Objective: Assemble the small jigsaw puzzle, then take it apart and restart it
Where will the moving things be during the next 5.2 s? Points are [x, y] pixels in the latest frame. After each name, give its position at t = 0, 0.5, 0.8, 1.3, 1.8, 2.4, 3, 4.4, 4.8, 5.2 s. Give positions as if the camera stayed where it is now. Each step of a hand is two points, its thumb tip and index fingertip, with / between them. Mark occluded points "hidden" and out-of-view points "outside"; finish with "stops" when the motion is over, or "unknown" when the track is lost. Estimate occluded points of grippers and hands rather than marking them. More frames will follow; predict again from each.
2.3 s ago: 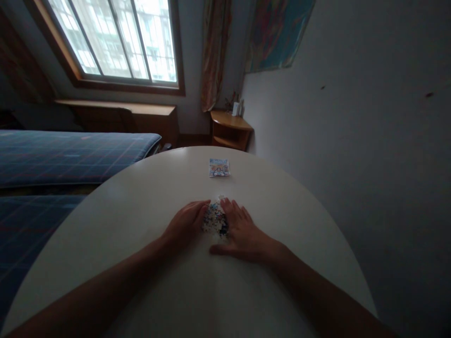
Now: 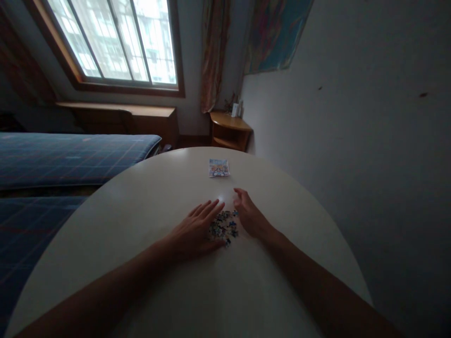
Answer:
pile of jigsaw puzzle pieces: [223, 226] [223, 233] [211, 223] [172, 194] [164, 196] [156, 194] [165, 189] [158, 182] stops
left hand: [222, 240]/[223, 204] [230, 252]/[238, 224] [221, 223]/[227, 218] [182, 190]/[183, 187] [216, 229]/[224, 210] [193, 193]/[195, 182] [188, 188]/[173, 177] [176, 176]/[169, 173] [216, 207]/[217, 194] [214, 206]/[217, 194]
right hand: [232, 201]/[230, 190] [235, 192]/[231, 184] [232, 198]/[225, 192] [225, 208]/[220, 200] [237, 193]/[230, 192] [233, 195]/[226, 196] [229, 197]/[222, 198] [229, 198]/[222, 203] [228, 212]/[230, 194] [228, 212]/[230, 194]

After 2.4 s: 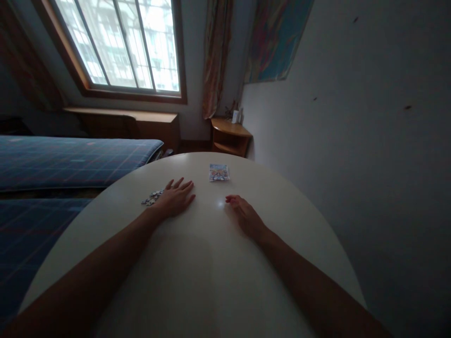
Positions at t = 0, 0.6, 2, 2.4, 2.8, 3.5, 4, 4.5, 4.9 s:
pile of jigsaw puzzle pieces: [158, 197] [166, 193] [159, 185] [161, 187] [161, 187] [161, 187] [161, 184] [169, 185] [194, 199]
left hand: [193, 197]/[195, 186] [188, 191]/[174, 181] [177, 180]/[170, 177] [215, 211]/[216, 198] [213, 210]/[216, 198] [211, 208]/[214, 198] [174, 182]/[166, 172] [176, 186]/[174, 177] [202, 202]/[205, 191]
right hand: [231, 199]/[225, 200] [228, 200]/[221, 202] [227, 202]/[221, 207] [227, 216]/[229, 198] stops

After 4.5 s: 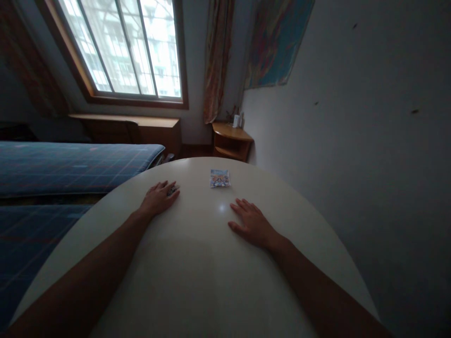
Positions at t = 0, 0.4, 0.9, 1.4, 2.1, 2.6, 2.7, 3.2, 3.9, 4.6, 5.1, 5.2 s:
pile of jigsaw puzzle pieces: [169, 192] [194, 206] [216, 224] [214, 223] [209, 224] [211, 224] [211, 224] [221, 225] [213, 225] stops
left hand: [177, 192]/[174, 182] [202, 209]/[206, 197] [220, 215]/[221, 200] [204, 206]/[208, 206] [205, 207]/[206, 208] [202, 202]/[202, 205] [203, 202]/[202, 205] [217, 220]/[220, 217] [208, 202]/[209, 203] [211, 211]/[213, 210] stops

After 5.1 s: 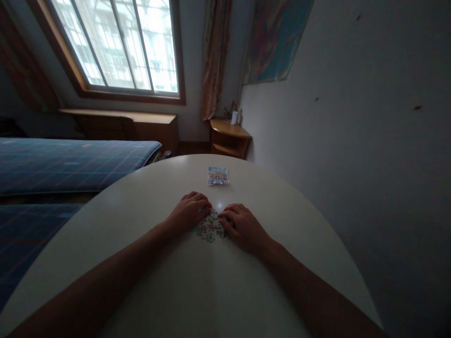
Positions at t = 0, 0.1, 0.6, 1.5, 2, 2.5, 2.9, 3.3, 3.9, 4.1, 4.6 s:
single pale jigsaw piece: hidden hidden hidden hidden [214, 234] [226, 209] [244, 204] stops
left hand: [210, 210]/[212, 209] [210, 210]/[211, 209] [204, 200]/[205, 201] [199, 201]/[201, 201] [200, 204]/[202, 204] [200, 211]/[204, 209] [199, 210]/[203, 209] [200, 208]/[202, 209] [202, 207]/[205, 206] [206, 216]/[207, 214] [207, 224]/[207, 222]
right hand: [221, 220]/[218, 218] [220, 222]/[218, 218] [218, 229]/[216, 223] [216, 238]/[214, 238] [216, 235]/[216, 234] [227, 211]/[229, 210] [244, 205]/[246, 205] [249, 205]/[249, 206] [220, 229]/[214, 216] [218, 233]/[213, 221] [219, 235]/[214, 224]

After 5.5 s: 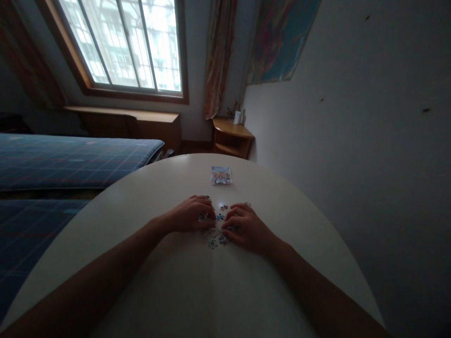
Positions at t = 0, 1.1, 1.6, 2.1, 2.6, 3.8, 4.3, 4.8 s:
pile of jigsaw puzzle pieces: [216, 229] [221, 228] [229, 228] [232, 223] [233, 225] [227, 227] [227, 226] [233, 226]
left hand: [215, 226]/[214, 222] [212, 211]/[218, 208] [225, 231]/[230, 224] [230, 242]/[234, 236] [230, 240]/[230, 239] [221, 216]/[222, 218] [222, 223]/[222, 224] [227, 236]/[223, 237]
right hand: [224, 234]/[224, 230] [236, 227]/[235, 224] [244, 210]/[242, 208] [240, 231]/[241, 227] [250, 227]/[244, 227] [241, 234]/[240, 232] [239, 240]/[233, 235] [243, 234]/[243, 236]

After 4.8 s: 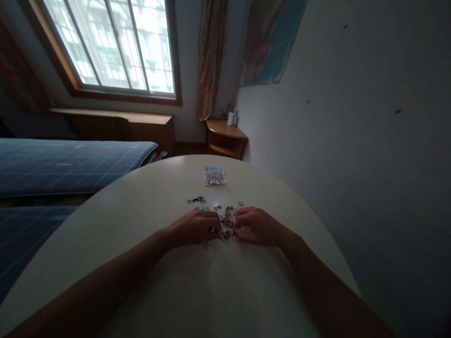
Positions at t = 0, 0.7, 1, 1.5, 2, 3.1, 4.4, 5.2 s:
pile of jigsaw puzzle pieces: [224, 224] [215, 225] [211, 223] [207, 223] [204, 224] [205, 223] [205, 226] [208, 234]
left hand: [221, 235]/[217, 236] [201, 218]/[202, 219] [199, 239]/[202, 235] [201, 236]/[200, 238] [190, 218]/[194, 214] [192, 223]/[193, 224] [189, 218]/[195, 212] [190, 219]/[192, 205]
right hand: [236, 232]/[236, 235] [237, 235]/[234, 236] [223, 244]/[222, 240] [218, 245]/[217, 244] [216, 241]/[209, 221] [207, 262]/[209, 218] [209, 254]/[210, 216] [218, 221]/[224, 204]

